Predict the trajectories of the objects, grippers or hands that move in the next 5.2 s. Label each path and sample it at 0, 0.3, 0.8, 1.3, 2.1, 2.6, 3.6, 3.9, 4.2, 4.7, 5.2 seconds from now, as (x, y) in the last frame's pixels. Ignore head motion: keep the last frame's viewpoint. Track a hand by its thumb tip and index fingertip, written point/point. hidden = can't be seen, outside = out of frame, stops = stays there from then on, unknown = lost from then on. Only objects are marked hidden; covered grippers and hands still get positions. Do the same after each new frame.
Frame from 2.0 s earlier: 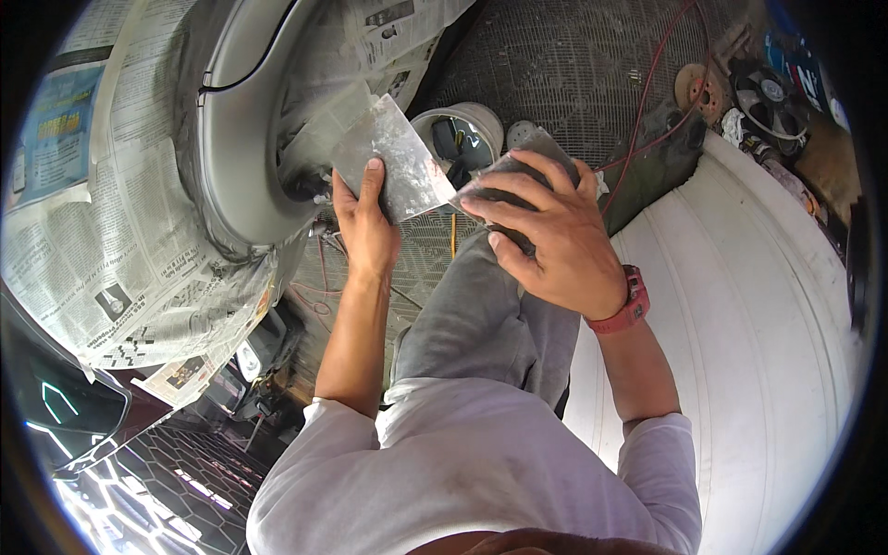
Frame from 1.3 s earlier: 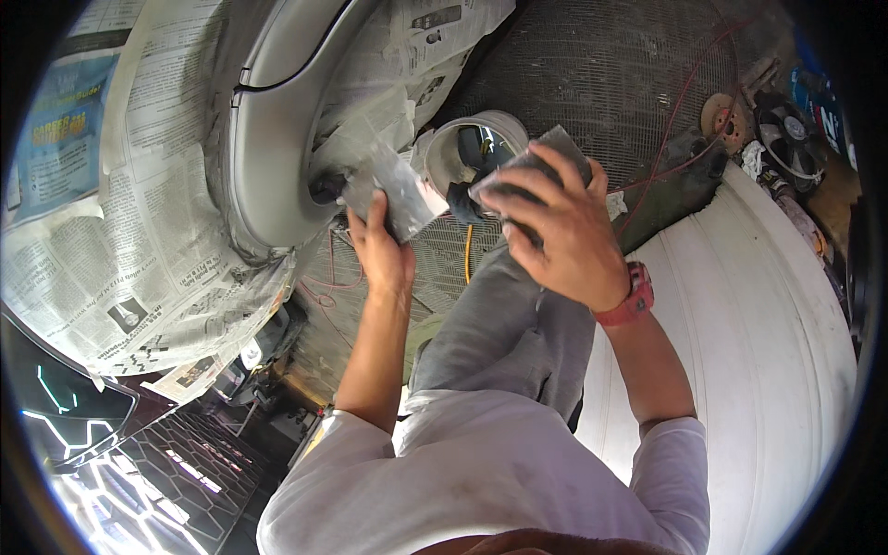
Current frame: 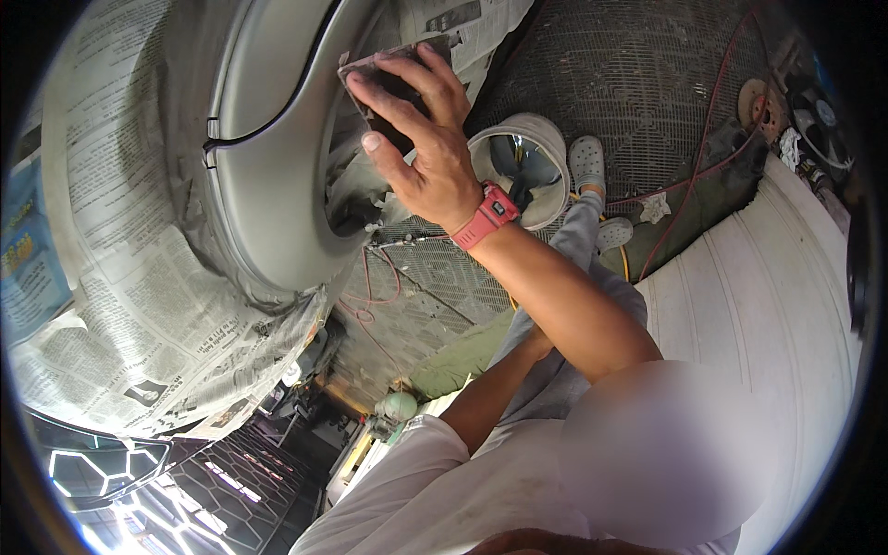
metal putty spreader: hidden hidden hidden hidden hidden (551, 224) (548, 63) (555, 29) (547, 27) (554, 59) (585, 56)
metal putty spreader: (400, 92) (399, 85) (398, 86) (396, 97) (414, 118) (645, 225) (673, 47) outside outside outside outside
right hand: (368, 138)/(348, 89) (366, 131)/(342, 86) (383, 133)/(358, 84) (370, 150)/(346, 105) (405, 157)/(377, 111) (653, 239)/(638, 206) (672, 75)/(650, 45) outside outside outside outside

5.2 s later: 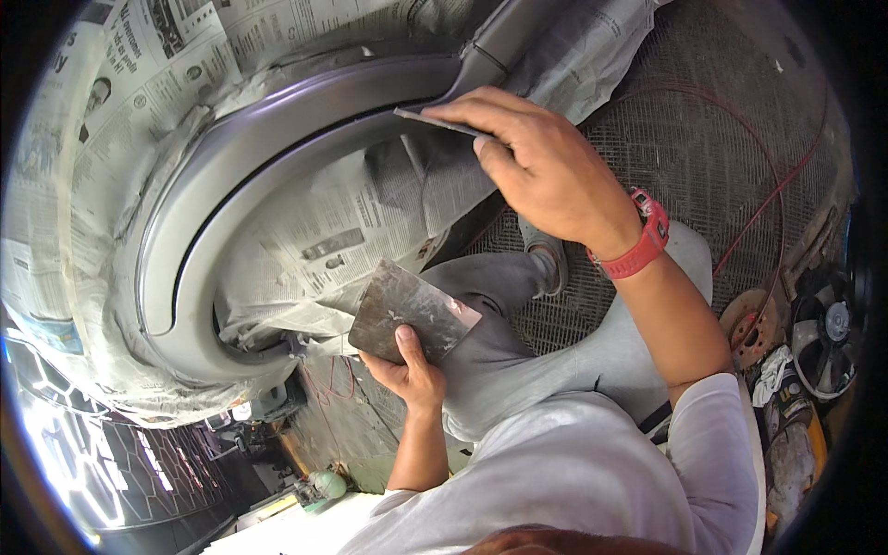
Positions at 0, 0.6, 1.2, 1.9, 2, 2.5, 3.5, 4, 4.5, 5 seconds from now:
metal putty spreader: (412, 315) (403, 291) (405, 285) (405, 285) (405, 285) (402, 285) (394, 289) (390, 292) (378, 301) (383, 289)
metal putty spreader: (444, 123) (403, 121) (390, 122) (392, 123) (392, 123) (504, 134) (421, 138) (416, 155) (371, 187) (389, 154)
left hand: (398, 328)/(371, 311) (393, 302)/(367, 291) (395, 298)/(369, 285) (395, 298)/(371, 285) (395, 298)/(371, 286) (394, 299)/(369, 285) (381, 300)/(354, 286) (376, 300)/(347, 288) (373, 305)/(342, 292) (374, 301)/(351, 289)
right hand: (483, 138)/(442, 111) (446, 124)/(396, 110) (421, 124)/(386, 113) (425, 126)/(389, 114) (424, 127)/(388, 115) (516, 132)/(493, 100) (400, 188)/(380, 138) (403, 223)/(374, 172) (380, 268)/(338, 218) (363, 210)/(340, 159)

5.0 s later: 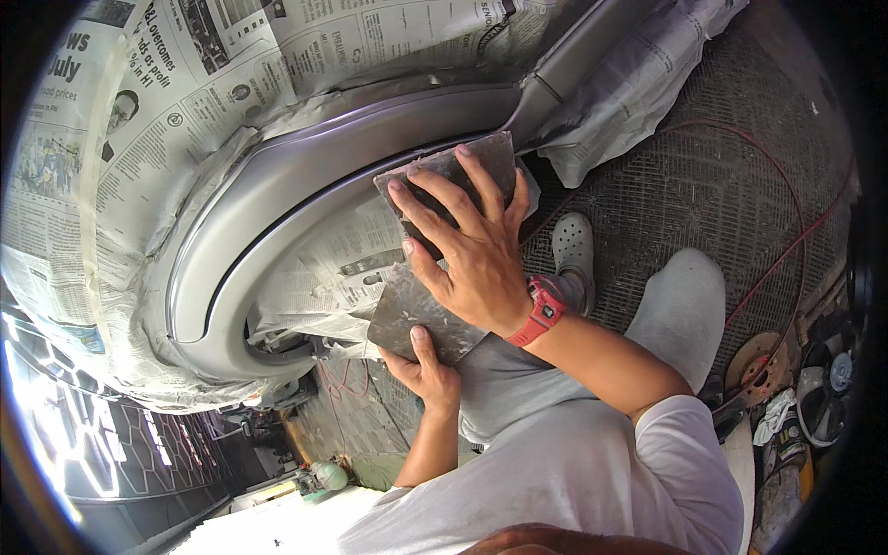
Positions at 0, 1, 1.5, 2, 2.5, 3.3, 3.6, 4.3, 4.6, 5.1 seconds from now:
metal putty spreader: (423, 316) (426, 321) (425, 324) (460, 310) (574, 331) (543, 252) (582, 287) (616, 325) (651, 226) hidden
metal putty spreader: (447, 191) (447, 184) (437, 173) (640, 284) (642, 305) (653, 325) (643, 282) (721, 298) (735, 258) hidden
left hand: (414, 328)/(390, 312) (411, 332)/(386, 315) (409, 334)/(386, 314) (447, 313)/(430, 287) (576, 321)/(578, 286) (527, 257)/(518, 220) (568, 291)/(565, 248) (604, 313)/(609, 266) (644, 210)/(644, 158) unknown
right hand: (416, 246)/(396, 193) (418, 238)/(393, 192) (404, 244)/(380, 197) (654, 273)/(647, 253) (653, 298)/(654, 273) (627, 360)/(605, 349) (655, 317)/(650, 275) (737, 300)/(730, 239) (751, 261)/(758, 217) unknown

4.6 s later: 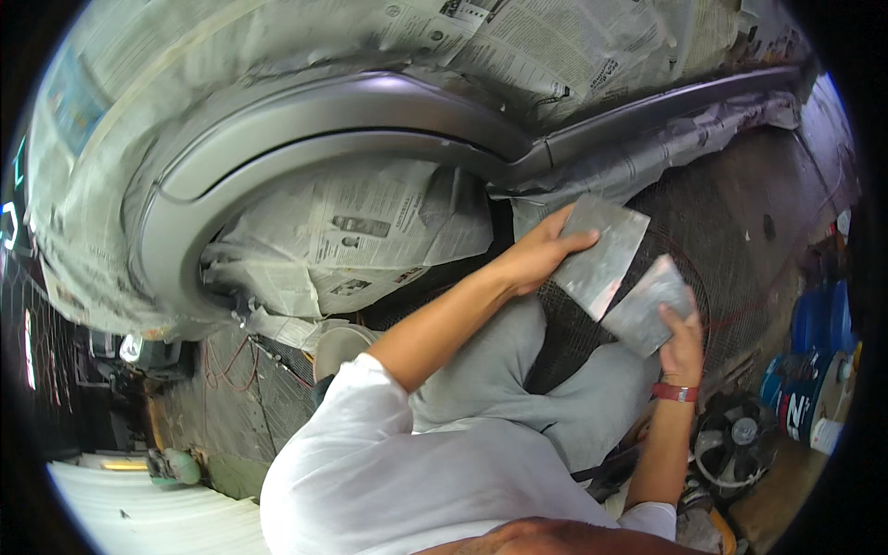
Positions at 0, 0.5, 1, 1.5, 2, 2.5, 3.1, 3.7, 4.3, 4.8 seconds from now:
metal putty spreader: (598, 253) (704, 82) hidden hidden hidden hidden hidden hidden hidden hidden
left hand: (598, 235)/(602, 213) (700, 57)/(677, 57) unknown
right hand: (663, 307)/(672, 283) (851, 242)/(813, 135) unknown

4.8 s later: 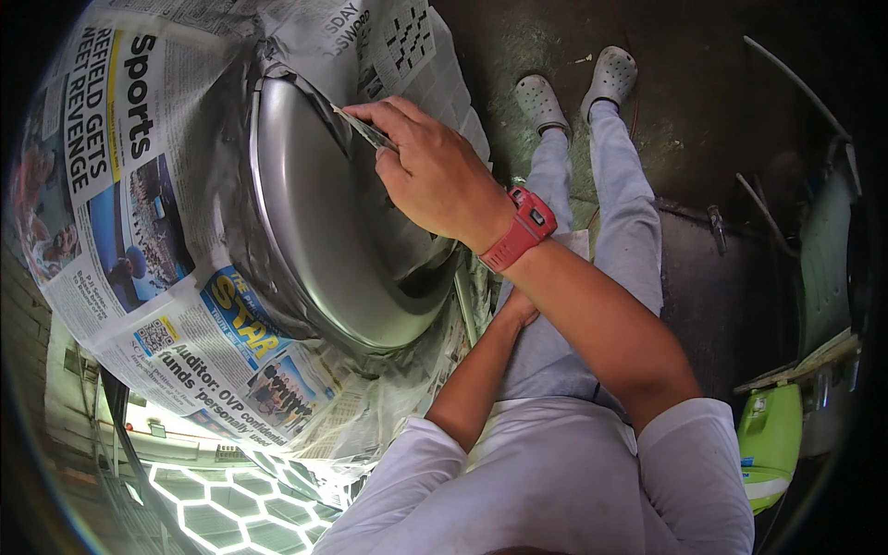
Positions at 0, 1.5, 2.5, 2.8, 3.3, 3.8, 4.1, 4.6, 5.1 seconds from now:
metal putty spreader: (566, 253) (553, 260) (555, 259) (555, 254) (556, 255) (557, 258) (558, 254) (568, 246) (583, 227)
metal putty spreader: (366, 130) (375, 184) (382, 171) (385, 175) (390, 164) (388, 167) (397, 181) (369, 169) (406, 198)
left hand: (560, 262)/(545, 251) (555, 251)/(538, 237) (552, 251)/(531, 240) (555, 246)/(544, 233) (552, 255)/(551, 246) (551, 252)/(531, 242) (558, 243)/(549, 231) (562, 246)/(531, 238) (562, 240)/(542, 227)
right hand: (387, 150)/(358, 115) (395, 206)/(366, 158) (389, 199)/(350, 165) (389, 202)/(352, 176) (408, 197)/(355, 173) (404, 201)/(355, 173) (407, 200)/(388, 150) (383, 169)/(369, 143) (407, 186)/(399, 162)

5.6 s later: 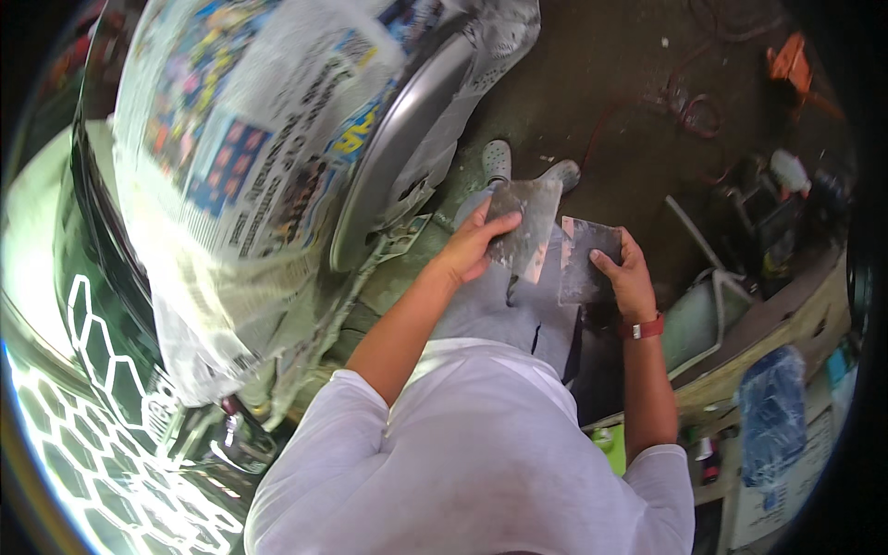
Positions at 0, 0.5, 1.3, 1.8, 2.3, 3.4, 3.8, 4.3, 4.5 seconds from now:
metal putty spreader: (522, 228) (526, 185) (589, 224) (657, 154) (645, 185) (510, 288) (418, 406) (389, 451) (394, 460)
metal putty spreader: (590, 261) (620, 207) (653, 251) (680, 215) (669, 234) (482, 265) (415, 373) (371, 411) (374, 432)
left hand: (520, 216)/(522, 193) (510, 175)/(502, 131) (596, 238)/(561, 217) (410, 218)/(357, 245) (454, 174)/(423, 147) (544, 322)/(538, 298) (428, 412)/(418, 400) (387, 449)/(380, 444) (390, 455)/(384, 455)
right hand: (592, 254)/(597, 237) (629, 232)/(618, 184) (651, 232)/(640, 202) (686, 194)/(687, 173) (673, 217)/(675, 199) (551, 295)/(526, 270) (421, 377)/(407, 363) (360, 418)/(356, 399) (367, 438)/(363, 424)

